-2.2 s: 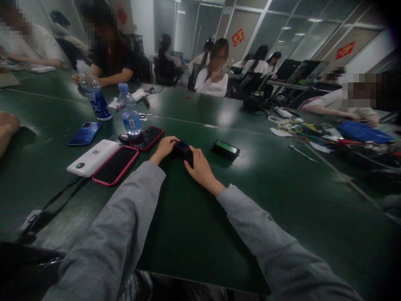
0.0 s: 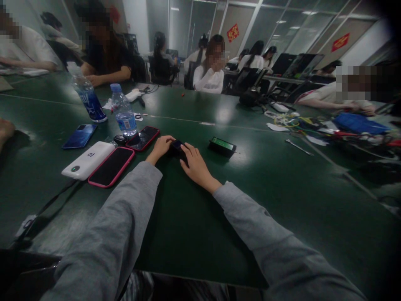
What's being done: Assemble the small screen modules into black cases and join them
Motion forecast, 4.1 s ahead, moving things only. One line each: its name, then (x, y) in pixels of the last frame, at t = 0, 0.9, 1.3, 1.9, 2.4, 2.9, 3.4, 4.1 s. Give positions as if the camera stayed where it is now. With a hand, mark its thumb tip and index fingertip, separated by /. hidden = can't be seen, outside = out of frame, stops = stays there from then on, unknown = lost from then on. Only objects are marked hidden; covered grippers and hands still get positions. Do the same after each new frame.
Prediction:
black case cover: (179, 150) (179, 150) (179, 150) (179, 150) (179, 150) (179, 150) (197, 137) (197, 148)
right hand: (182, 161)/(180, 145) (183, 161)/(181, 146) (183, 160)/(181, 146) (183, 161)/(181, 146) (183, 161)/(181, 146) (183, 160)/(181, 146) (197, 149)/(200, 133) (204, 148)/(204, 139)

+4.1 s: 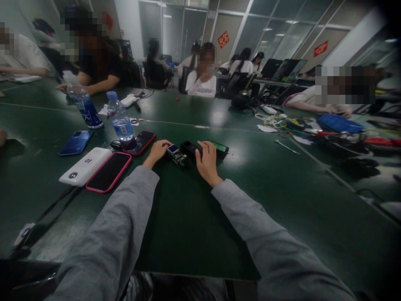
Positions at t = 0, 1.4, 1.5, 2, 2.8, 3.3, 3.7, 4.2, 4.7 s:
black case cover: (191, 151) (195, 151) (194, 152) (303, 199) (357, 214) stops
right hand: (198, 151)/(198, 142) (198, 151)/(202, 146) (195, 156)/(198, 150) (304, 210)/(309, 191) (189, 172)/(188, 157) (179, 170)/(173, 162) (186, 163)/(181, 157) (183, 165)/(184, 158) (184, 165)/(184, 157)

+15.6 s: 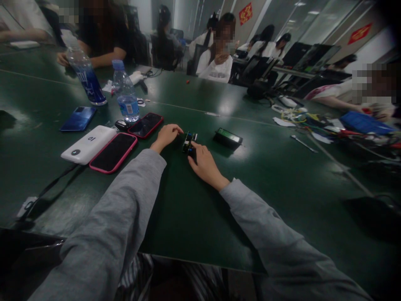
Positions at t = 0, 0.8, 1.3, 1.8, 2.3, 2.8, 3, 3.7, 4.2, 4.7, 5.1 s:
right hand: (190, 157)/(190, 143) (190, 157)/(190, 143) (190, 157)/(190, 143) (190, 157)/(190, 143) (190, 157)/(190, 143) (191, 157)/(190, 143) (191, 157)/(190, 143) (190, 157)/(190, 143) (191, 156)/(191, 143) (185, 159)/(186, 145) (186, 158)/(188, 152)

